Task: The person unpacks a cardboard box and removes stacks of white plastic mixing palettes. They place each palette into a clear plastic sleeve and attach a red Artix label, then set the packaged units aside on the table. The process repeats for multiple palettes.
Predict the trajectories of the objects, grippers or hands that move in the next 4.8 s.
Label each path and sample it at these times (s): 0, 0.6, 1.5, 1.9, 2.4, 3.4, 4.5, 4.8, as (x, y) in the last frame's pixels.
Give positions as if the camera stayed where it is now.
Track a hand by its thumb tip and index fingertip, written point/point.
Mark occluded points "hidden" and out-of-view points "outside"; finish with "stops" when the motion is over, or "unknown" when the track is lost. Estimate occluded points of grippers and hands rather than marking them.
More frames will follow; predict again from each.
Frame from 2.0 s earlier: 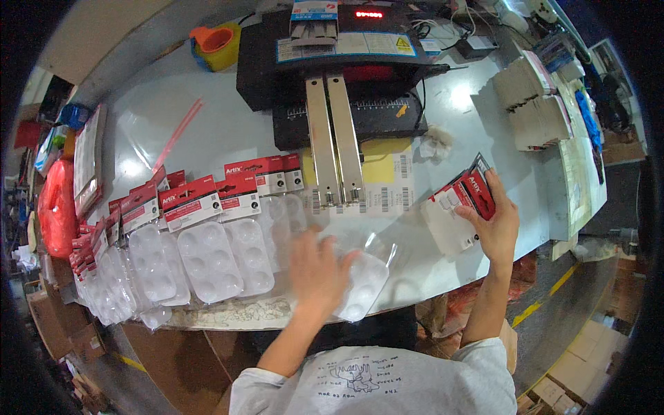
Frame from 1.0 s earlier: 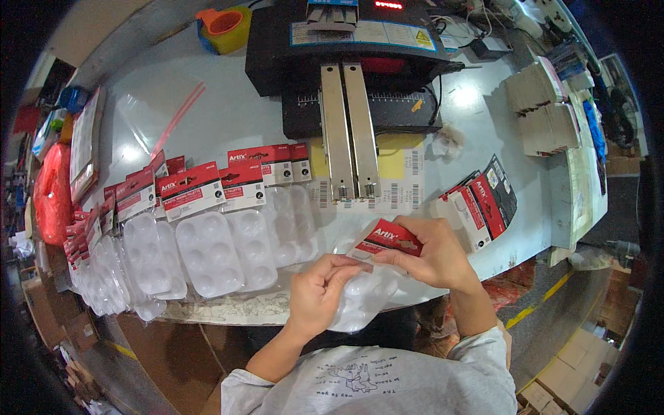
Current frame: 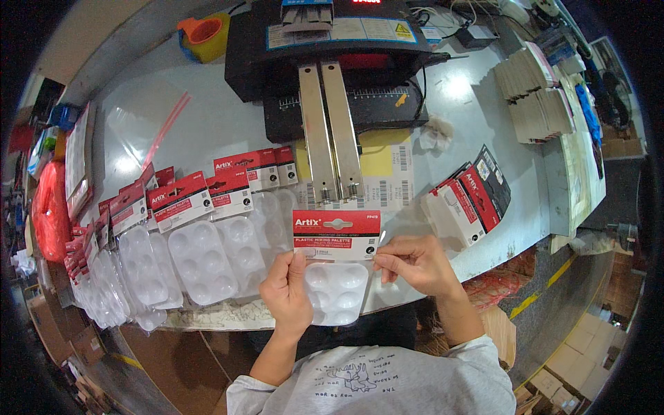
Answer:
white palette in clear sleeve: (334, 292) (339, 252) (261, 277) (261, 277) (261, 277) (261, 277) hidden hidden
red Artix header card: (336, 236) (320, 188) (253, 218) (253, 218) (253, 218) (253, 218) hidden hidden
white palette in clear sleeve: hidden (338, 301) (352, 277) (351, 293) (355, 297) (344, 271) (257, 260) (231, 247)
red Artix header card: hidden (458, 211) (478, 200) (380, 236) (373, 249) (328, 211) (245, 190) (216, 182)
pile of packaged palettes with red labels: (181, 249) (181, 249) (181, 249) (181, 249) (181, 249) (181, 249) (137, 265) (124, 262)
left hand: (299, 255)/(305, 256) (293, 206)/(300, 219) (343, 252)/(337, 249) (344, 264)/(344, 259) (344, 265)/(344, 264) (296, 230)/(305, 238) (247, 237)/(196, 209) (231, 254)/(195, 230)
right hand: (381, 261)/(377, 264) (371, 201)/(365, 208) (460, 216)/(483, 184) (368, 254)/(378, 233) (367, 268)/(380, 243) (372, 223)/(367, 229) (291, 247)/(317, 210) (279, 223)/(306, 188)

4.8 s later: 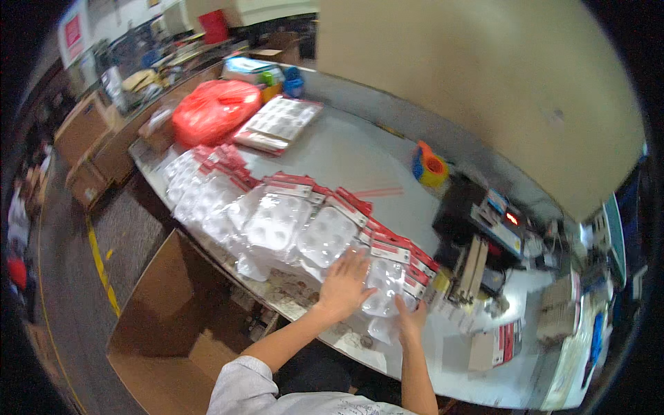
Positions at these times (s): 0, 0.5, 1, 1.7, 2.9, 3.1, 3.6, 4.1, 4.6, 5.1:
white palette in clear sleeve: (383, 286) (385, 286) (354, 261) (347, 271) hidden hidden hidden hidden hidden hidden
red Artix header card: (390, 249) (395, 245) (364, 225) (359, 237) hidden hidden hidden hidden hidden hidden
pile of packaged palettes with red labels: (285, 220) (273, 217) (249, 201) (260, 210) hidden hidden hidden hidden hidden hidden
left hand: (374, 291)/(369, 260) (258, 235)/(235, 210) (227, 210)/(212, 189) (148, 196)/(161, 190) (420, 319)/(433, 305) outside outside stops
right hand: (394, 300)/(416, 294) (381, 291)/(416, 284) (344, 263)/(381, 256) (345, 273)/(384, 264) (355, 281)/(371, 273) outside outside outside outside outside

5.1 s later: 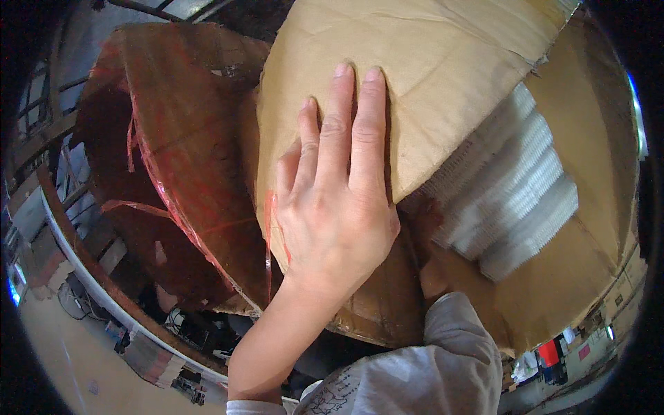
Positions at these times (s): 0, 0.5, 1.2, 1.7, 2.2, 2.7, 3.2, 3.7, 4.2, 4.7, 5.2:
stack of sleeved white palettes: hidden hidden hidden hidden (437, 205) outside outside (246, 389) (241, 388) (243, 407) (245, 408)
left hand: (347, 173)/(363, 72) (344, 173)/(357, 70) (368, 170)/(362, 65) (372, 170)/(360, 65) (384, 153)/(360, 65) (280, 369)/(311, 320) (260, 391)/(252, 385) (262, 371)/(254, 346) (262, 382)/(249, 349) outside/(238, 384) (254, 407)/(246, 378)
right hand: (409, 213)/(420, 191) (412, 206)/(423, 183) (414, 207)/(423, 178) (404, 196)/(426, 171) (420, 207)/(442, 183) outside/(390, 359) outside/(272, 401) (232, 393)/(217, 376) (229, 385)/(208, 360) (239, 380)/(208, 380) (217, 387)/(192, 361)

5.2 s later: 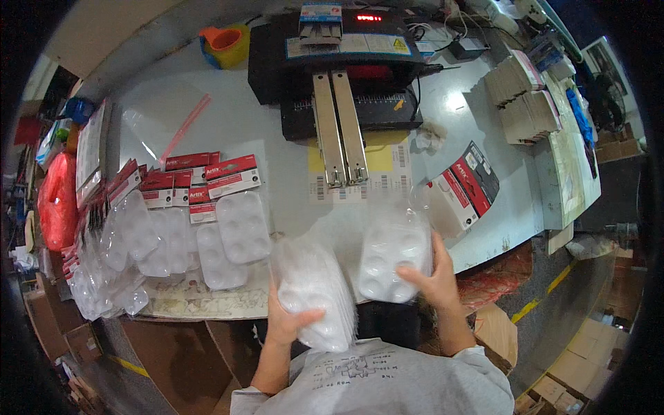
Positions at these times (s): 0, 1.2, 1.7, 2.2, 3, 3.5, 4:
stack of sleeved white palettes: (314, 294) (336, 282) (336, 282) (336, 282) (336, 282) hidden hidden
white palette in clear sleeve: hidden (336, 280) (336, 280) (342, 283) (356, 295) (348, 292) (344, 296)
red Artix header card: (456, 199) (456, 199) (459, 184) (495, 185) (387, 230) (368, 230) (341, 228)
left hand: (330, 312)/(302, 257) (305, 265)/(278, 236) (311, 254)/(297, 256) (311, 259)/(305, 261) (350, 256)/(353, 256) (326, 249)/(329, 248) (307, 245)/(310, 255)
right hand: (396, 270)/(412, 229) (450, 194)/(482, 162) (447, 199)/(479, 162) (481, 186)/(499, 167) (378, 244)/(386, 222) (387, 225)/(391, 213) (383, 248)/(384, 262)

